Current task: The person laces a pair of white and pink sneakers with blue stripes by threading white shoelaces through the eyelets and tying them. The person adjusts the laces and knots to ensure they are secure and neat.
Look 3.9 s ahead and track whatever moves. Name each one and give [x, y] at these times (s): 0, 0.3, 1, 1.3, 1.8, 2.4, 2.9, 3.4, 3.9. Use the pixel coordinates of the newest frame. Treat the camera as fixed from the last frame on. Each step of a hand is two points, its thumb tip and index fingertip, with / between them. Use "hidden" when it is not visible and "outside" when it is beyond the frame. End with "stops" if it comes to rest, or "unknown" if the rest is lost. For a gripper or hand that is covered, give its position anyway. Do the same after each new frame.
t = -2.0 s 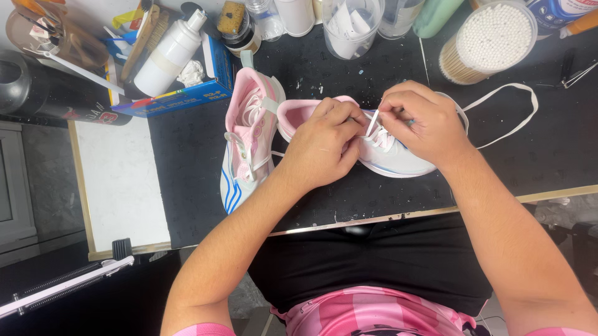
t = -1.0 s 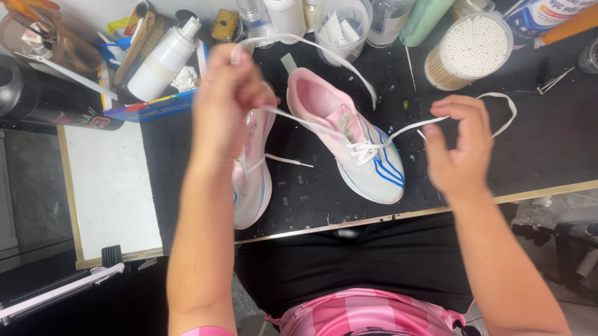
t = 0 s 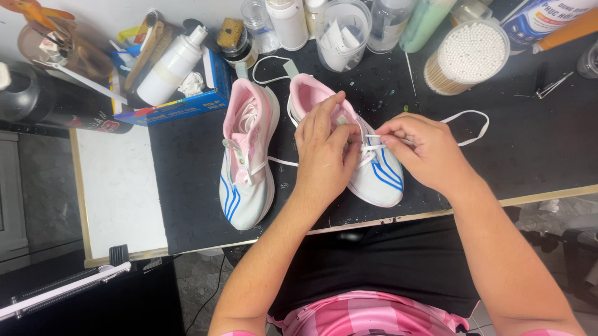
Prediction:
white shoelace: [370, 149] [367, 151] [366, 153] [364, 155] [352, 148] [351, 150] [352, 153] [344, 148] [343, 147]
left hand: [357, 146]/[355, 133] [359, 149]/[354, 137] [360, 151]/[360, 136] [360, 149]/[357, 139] [162, 122]/[164, 119] [94, 124]/[71, 122] [347, 152]/[337, 153] [308, 125]/[308, 140] [286, 110]/[291, 127]
right hand: [386, 141]/[383, 136] [373, 143]/[374, 137] [367, 137]/[366, 121] [361, 140]/[353, 134] [363, 135]/[359, 138] [359, 136]/[359, 140] [362, 134]/[361, 136] [360, 138]/[356, 140] [359, 139]/[355, 139]

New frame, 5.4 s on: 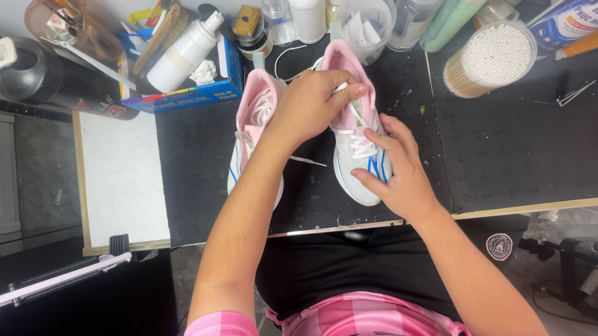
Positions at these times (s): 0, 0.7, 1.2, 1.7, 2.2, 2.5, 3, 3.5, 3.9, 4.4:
white and pink sneaker with blue stripes: [357, 125] [363, 135] stops
white shoelace: [361, 138] [368, 137] [374, 151] [373, 146] [367, 147] stops
left hand: [360, 88]/[354, 94] [372, 96]/[369, 108] [368, 95]/[369, 106] [350, 112]/[347, 97] [346, 147]/[337, 132] [354, 154]/[344, 140] [349, 147]/[339, 148] [343, 137]/[336, 131] [342, 139]/[334, 132] [342, 139]/[339, 130]
right hand: [354, 175]/[367, 132] [355, 160]/[353, 141] [403, 155]/[414, 154] [479, 130]/[469, 120] [383, 130]/[383, 99] [358, 119]/[355, 108] [356, 105]/[356, 99] stops

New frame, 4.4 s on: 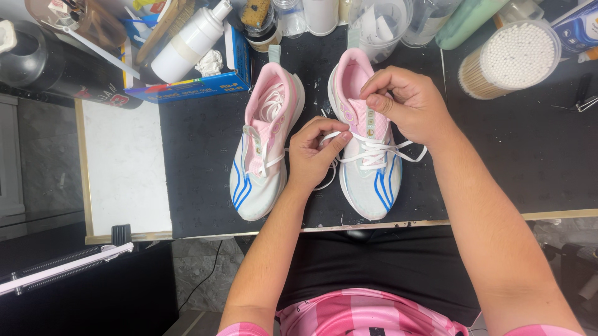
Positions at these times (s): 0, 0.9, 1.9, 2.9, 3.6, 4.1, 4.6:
left hand: [348, 137]/[346, 128] [346, 140]/[341, 129] [252, 128]/[269, 125] [309, 187]/[311, 171] [352, 156]/[355, 143] [349, 142]/[348, 135] [354, 140]/[349, 141]
right hand: [367, 100]/[366, 96] [397, 173]/[406, 151] [573, 128]/[574, 99] [408, 140]/[406, 133] [365, 162]/[371, 142] [367, 141]/[366, 133] [365, 141]/[364, 135]

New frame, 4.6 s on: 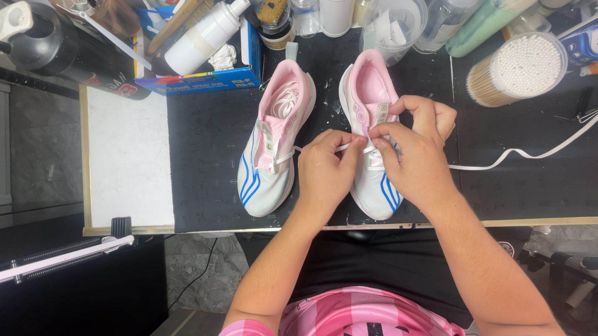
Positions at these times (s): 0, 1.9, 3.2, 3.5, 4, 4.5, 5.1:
white and pink sneaker with blue stripes: [372, 135] [381, 138] [382, 138] [380, 137] [379, 139] [381, 139] [395, 130]
white shoelace: [372, 151] [384, 151] [391, 147] [390, 146] [388, 148] [387, 148] [411, 139]
left hand: [362, 142]/[357, 143] [355, 154]/[369, 140] [365, 143]/[371, 137] [363, 151]/[369, 138] [366, 132]/[366, 107] [381, 128]/[379, 98] [407, 150]/[411, 116]
right hand: [374, 144]/[373, 138] [559, 149]/[565, 142] [414, 123]/[414, 121] [421, 120]/[421, 121] [438, 114]/[436, 115] [436, 116]/[433, 116] [413, 136]/[426, 126]

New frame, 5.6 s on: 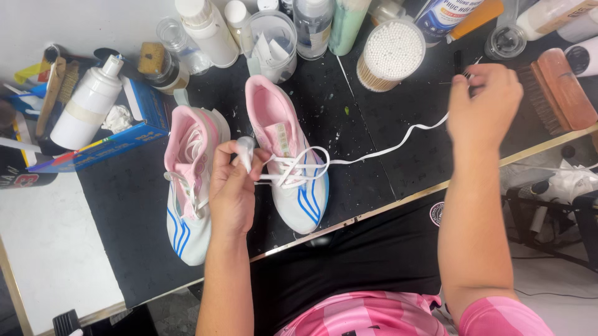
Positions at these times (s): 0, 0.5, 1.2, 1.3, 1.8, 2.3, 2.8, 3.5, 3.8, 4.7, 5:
white shoelace: [294, 170] [295, 160] [308, 166] [309, 164] [307, 162] [304, 164] [306, 166] [294, 160] [303, 156] [296, 165] [293, 163]
left hand: [243, 158]/[244, 149] [111, 150]/[125, 153] [295, 157]/[295, 145] [296, 158]/[295, 145] [295, 158]/[292, 145] [299, 158]/[296, 147] [298, 158]/[297, 151] [61, 163]/[72, 157] outside [283, 159]/[271, 153] [280, 142]/[271, 130]
right hand: [461, 79]/[469, 68] [476, 77]/[491, 75] [353, 139]/[350, 130] [324, 153]/[320, 143] [315, 149]/[317, 147] [308, 150]/[313, 145] [310, 133]/[303, 115] [309, 138]/[306, 136] [307, 139]/[305, 137] [313, 153]/[308, 150] [308, 156]/[310, 151]

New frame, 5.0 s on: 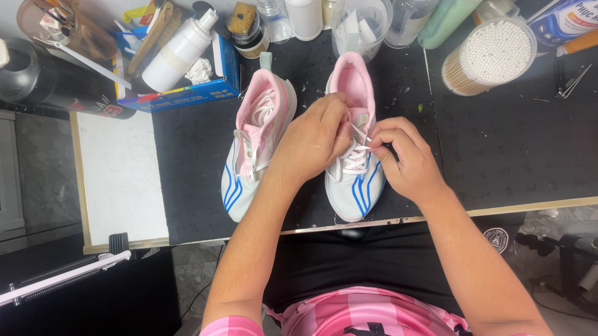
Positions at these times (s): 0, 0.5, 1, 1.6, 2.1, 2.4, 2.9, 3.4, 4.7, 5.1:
white shoelace: [356, 150] [355, 148] [357, 142] [356, 144] [359, 145] [353, 144] [354, 151] [348, 144] [359, 130] [357, 142]
left hand: [349, 126]/[343, 113] [342, 106]/[335, 98] [328, 96]/[325, 99] [348, 106]/[347, 117] [353, 136]/[349, 100] [345, 140]/[347, 94] [346, 148]/[345, 101] [330, 115]/[331, 97] [270, 125]/[275, 137] [306, 151]/[330, 130]
right hand: [371, 147]/[375, 142] [368, 142]/[373, 134] [352, 175]/[368, 127] [354, 168]/[368, 125] [346, 172]/[373, 124] [361, 144]/[355, 129] [357, 147]/[358, 137] [357, 148]/[361, 130] [499, 106]/[496, 104] [422, 119]/[430, 101]

